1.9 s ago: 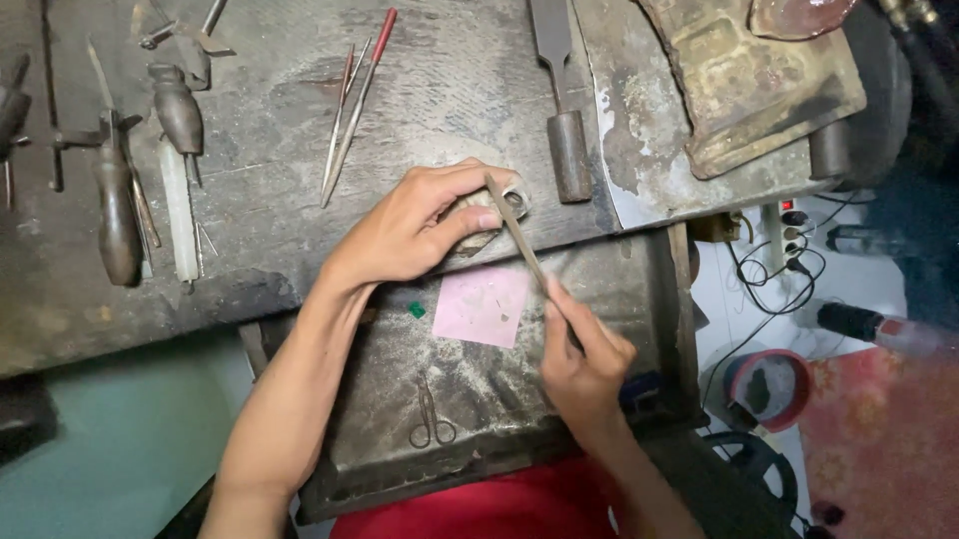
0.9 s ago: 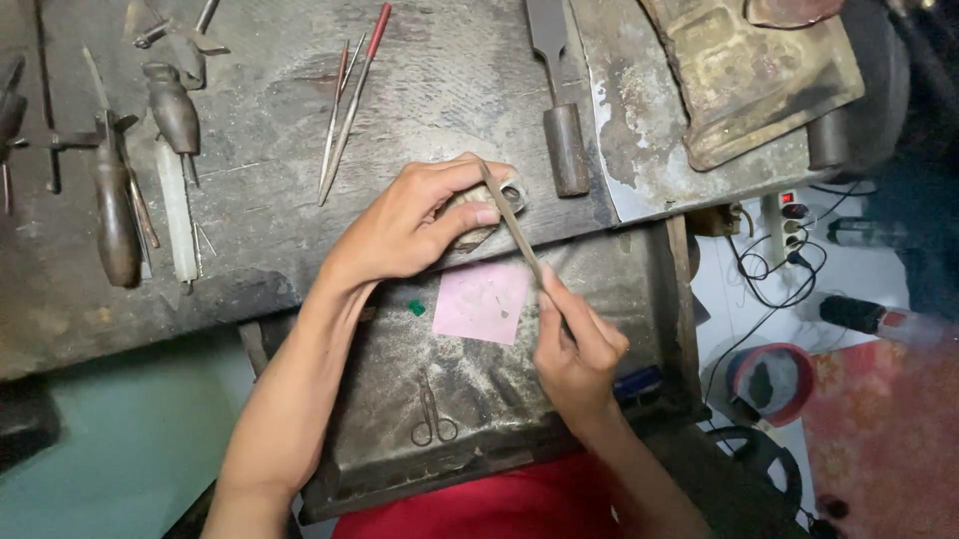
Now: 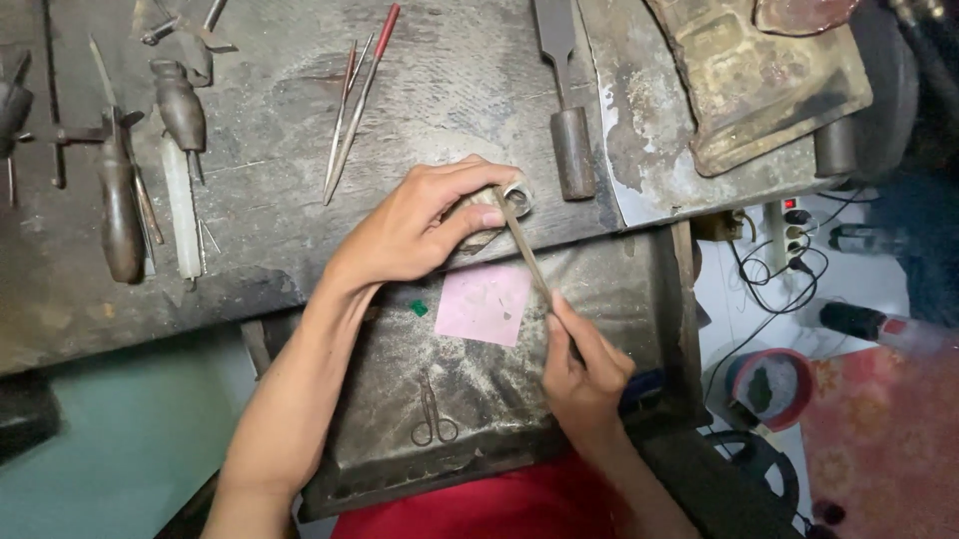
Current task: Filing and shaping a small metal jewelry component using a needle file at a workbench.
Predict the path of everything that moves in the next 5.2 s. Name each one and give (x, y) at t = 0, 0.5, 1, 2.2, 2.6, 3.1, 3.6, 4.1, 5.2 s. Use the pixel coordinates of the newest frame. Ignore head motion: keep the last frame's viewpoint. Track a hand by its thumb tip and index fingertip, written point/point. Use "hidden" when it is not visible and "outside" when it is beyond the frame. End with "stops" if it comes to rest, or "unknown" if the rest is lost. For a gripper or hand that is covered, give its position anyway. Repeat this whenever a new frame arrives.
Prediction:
slim metal hand file: (532, 262) (528, 258) (528, 254) (513, 191) (507, 171) (509, 168) (512, 160) (509, 161) (536, 240)
left hand: (501, 209)/(519, 180) (500, 212)/(523, 189) (498, 212)/(522, 189) (506, 212)/(526, 197) (508, 210)/(529, 195) (506, 209)/(527, 194) (512, 216)/(524, 198) (515, 215)/(535, 194) (515, 213)/(530, 202)
right hand: (550, 320)/(557, 295) (549, 314)/(550, 293) (552, 312)/(550, 292) (543, 261)/(540, 242) (542, 242)/(537, 224) (548, 239)/(540, 221) (551, 234)/(543, 213) (546, 238)/(540, 221) (559, 299)/(557, 280)

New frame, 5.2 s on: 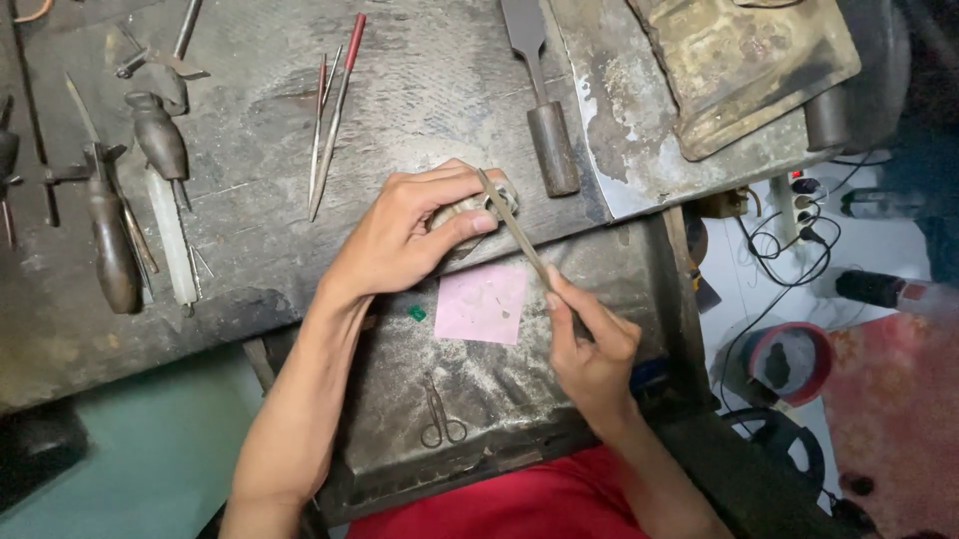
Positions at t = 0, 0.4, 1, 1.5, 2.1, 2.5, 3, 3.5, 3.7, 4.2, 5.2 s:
slim metal hand file: (523, 240) (514, 230) (513, 218) (508, 208) (487, 157) (500, 185) (489, 170) (488, 154) (516, 223) (519, 235) (525, 233)
right hand: (551, 297)/(547, 278) (544, 290)/(540, 270) (550, 281)/(544, 257) (543, 268)/(537, 247) (534, 226)/(524, 208) (538, 251)/(531, 237) (536, 241)/(525, 222) (534, 224)/(526, 203) (549, 283)/(543, 261) (551, 292)/(542, 271) (555, 284)/(548, 267)

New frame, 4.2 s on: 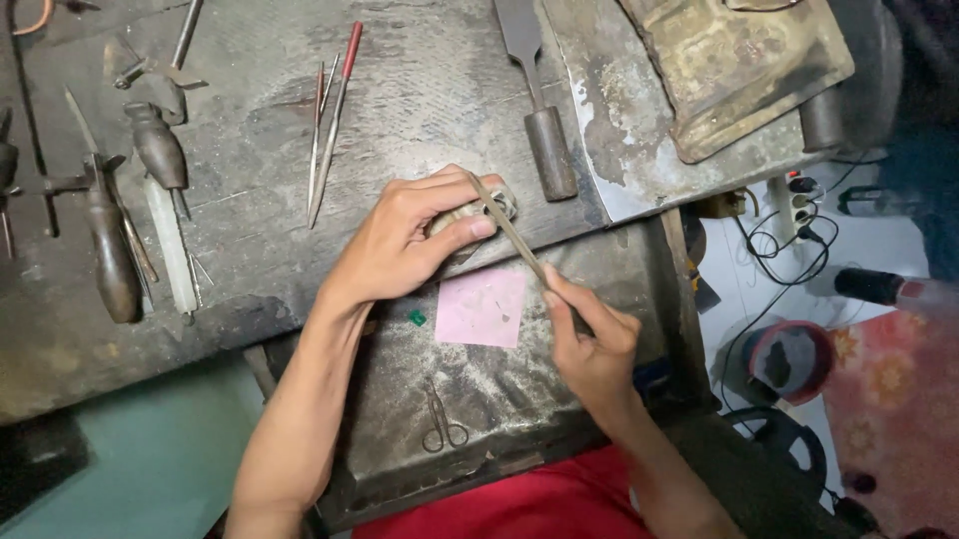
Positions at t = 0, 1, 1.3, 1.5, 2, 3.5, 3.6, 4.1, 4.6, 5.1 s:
slim metal hand file: (517, 240) (523, 237) (496, 185) (523, 234) (549, 193) (530, 242) (513, 207) (517, 213) (502, 192) (482, 173)
left hand: (489, 222)/(510, 201) (497, 221)/(501, 220) (487, 224)/(503, 206) (493, 222)/(506, 212) (499, 232)/(506, 189) (507, 221)/(516, 195) (513, 220)/(517, 200) (513, 220)/(510, 205) (508, 223)/(515, 201) (508, 222)/(520, 195)
right hand: (549, 296)/(541, 275) (553, 288)/(546, 271) (538, 251)/(527, 229) (555, 287)/(550, 270) (589, 264)/(581, 235) (567, 290)/(555, 273) (560, 263)/(546, 243) (561, 269)/(549, 248) (553, 248)/(537, 229) (540, 231)/(523, 216)

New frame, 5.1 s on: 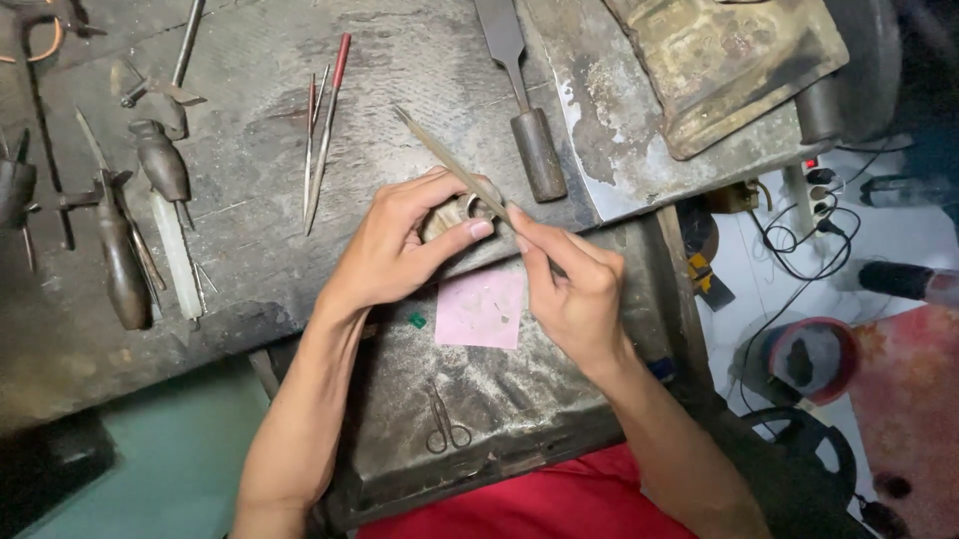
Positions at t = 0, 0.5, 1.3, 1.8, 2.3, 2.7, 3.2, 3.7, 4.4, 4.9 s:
slim metal hand file: (465, 177) (460, 173) (511, 231) (508, 235) (506, 224) (519, 250) (517, 247) (509, 236) (462, 163) (465, 167)
left hand: (488, 225)/(500, 198) (487, 227)/(497, 203) (485, 226)/(496, 205) (485, 229)/(495, 205) (488, 228)/(495, 205) (488, 228)/(497, 202) (488, 228)/(497, 204) (487, 225)/(496, 208) (486, 228)/(484, 212) (486, 228)/(484, 214)
right hand: (525, 233)/(506, 218) (523, 229)/(503, 214) (555, 281)/(540, 266) (555, 285)/(539, 268) (549, 277)/(536, 264) (555, 300)/(544, 284) (558, 297)/(543, 285) (553, 290)/(539, 273) (519, 225)/(504, 208) (521, 230)/(504, 214)

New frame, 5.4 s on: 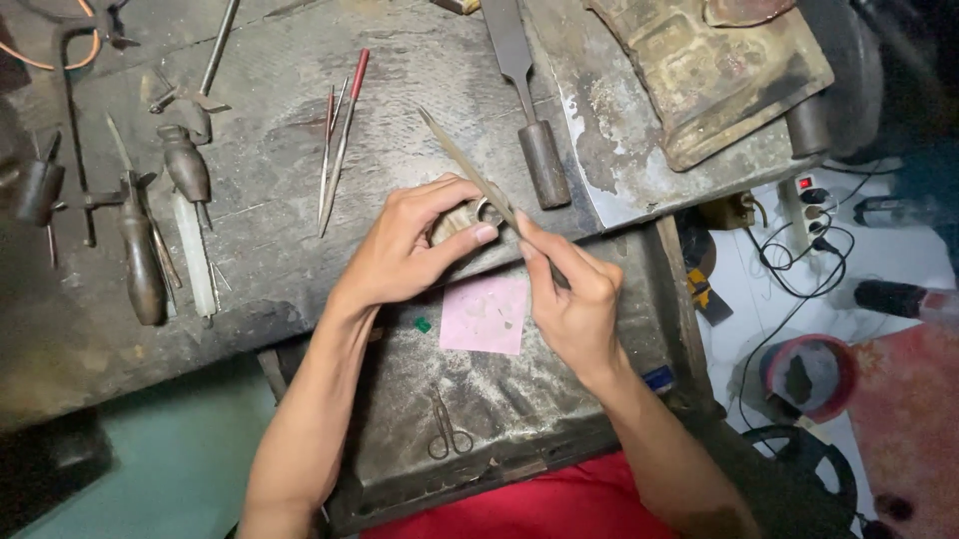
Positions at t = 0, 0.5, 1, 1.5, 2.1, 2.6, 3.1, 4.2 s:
slim metal hand file: (478, 178) (483, 189) (489, 198) (488, 195) (521, 253) (522, 250) (523, 255) (483, 201)
right hand: (525, 239)/(510, 224) (529, 249)/(515, 233) (530, 260)/(519, 243) (529, 259)/(518, 243) (553, 307)/(543, 295) (555, 307)/(547, 290) (555, 306)/(546, 292) (524, 256)/(514, 242)

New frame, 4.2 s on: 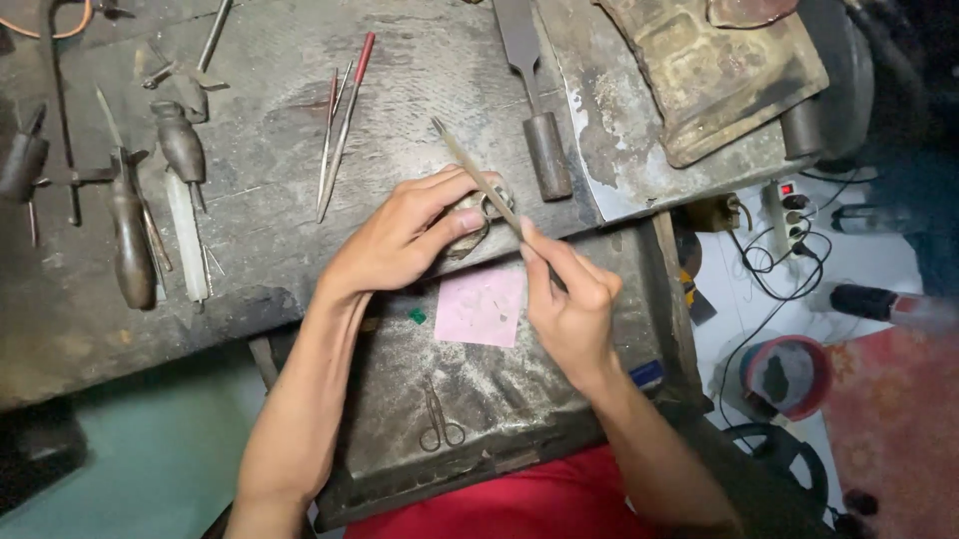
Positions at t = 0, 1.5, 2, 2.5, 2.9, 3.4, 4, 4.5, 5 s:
slim metal hand file: (487, 189) (479, 177) (483, 177) (490, 181) (488, 167) (483, 171) (495, 197) (505, 203) (510, 206)
left hand: (484, 213)/(507, 194) (481, 213)/(510, 182) (484, 215)/(504, 197) (485, 216)/(508, 194) (482, 214)/(506, 195) (482, 213)/(505, 197) (483, 214)/(507, 197) (501, 223)/(503, 207) (502, 218)/(499, 206)
right hand: (526, 245)/(517, 231) (519, 239)/(510, 223) (522, 240)/(514, 225) (527, 242)/(518, 232) (528, 230)/(519, 218) (523, 229)/(514, 217) (529, 259)/(522, 246) (538, 266)/(531, 249) (541, 271)/(535, 254)

